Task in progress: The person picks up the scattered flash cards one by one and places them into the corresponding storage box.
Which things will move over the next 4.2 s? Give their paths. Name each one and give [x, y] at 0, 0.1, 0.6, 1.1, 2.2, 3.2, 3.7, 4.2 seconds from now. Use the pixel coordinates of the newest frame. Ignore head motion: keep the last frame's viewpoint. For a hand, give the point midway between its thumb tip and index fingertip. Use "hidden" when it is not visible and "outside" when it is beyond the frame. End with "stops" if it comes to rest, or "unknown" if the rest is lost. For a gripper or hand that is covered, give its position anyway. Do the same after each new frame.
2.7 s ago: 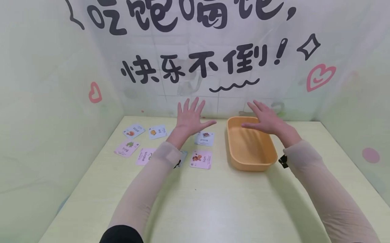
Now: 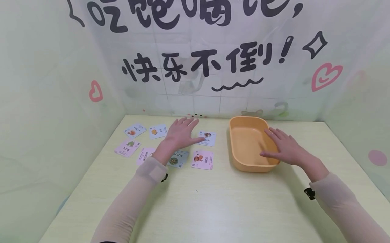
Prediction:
pink lion flash card: [203, 160] [203, 160] [203, 160] [203, 160] [203, 160] [203, 159] [205, 156] [210, 149]

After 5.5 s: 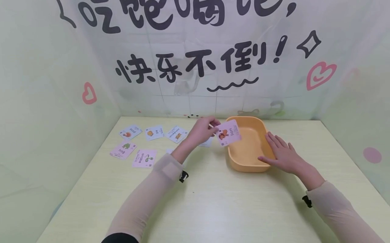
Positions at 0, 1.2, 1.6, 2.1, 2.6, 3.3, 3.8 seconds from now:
pink lion flash card: [228, 133] [243, 142] [243, 148] [244, 153] [243, 158] stops
left hand: [214, 127] [231, 135] [234, 138] [235, 142] [234, 142] [231, 138] [216, 135]

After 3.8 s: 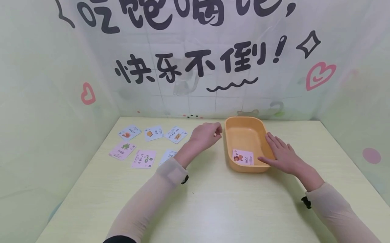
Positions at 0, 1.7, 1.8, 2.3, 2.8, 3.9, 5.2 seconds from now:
blue salad flash card: [168, 157] [168, 157] [168, 157] [168, 157] [168, 157] [174, 157] [178, 154]
left hand: [216, 135] [164, 147] [162, 149] [162, 156] [166, 158] [164, 151] [167, 147]

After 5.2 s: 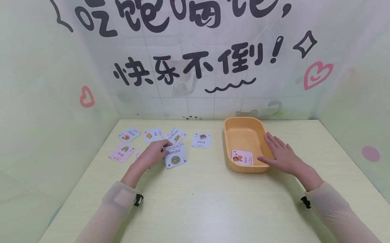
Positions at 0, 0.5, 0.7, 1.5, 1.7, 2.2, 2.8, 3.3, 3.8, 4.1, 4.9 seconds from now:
blue salad flash card: [175, 156] [179, 153] [181, 152] [200, 143] [205, 142] [217, 139] [233, 140] [242, 145] [243, 154] [243, 154] [240, 158]
left hand: [166, 148] [170, 146] [172, 144] [190, 138] [194, 137] [207, 133] [222, 134] [232, 139] [236, 144] [235, 144] [231, 141]

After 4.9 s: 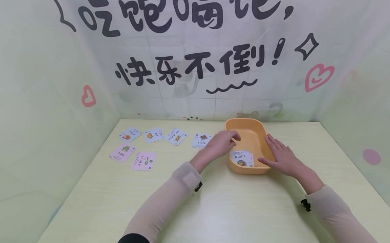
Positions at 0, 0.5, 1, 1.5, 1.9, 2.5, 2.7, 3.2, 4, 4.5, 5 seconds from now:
left hand: [232, 142] [223, 137] [204, 134] [170, 132] [143, 135] [122, 144] [119, 148] [118, 156] [111, 152] [109, 150] [112, 145]

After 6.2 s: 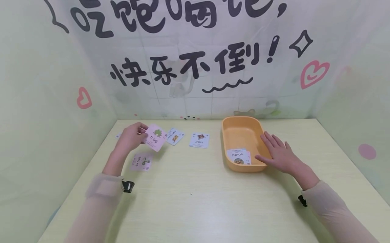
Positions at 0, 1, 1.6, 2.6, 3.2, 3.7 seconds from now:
pink frog flash card: [155, 137] [202, 133] [223, 135] [240, 157] stops
left hand: [142, 132] [189, 128] [212, 129] [230, 141] [220, 137] [198, 134]

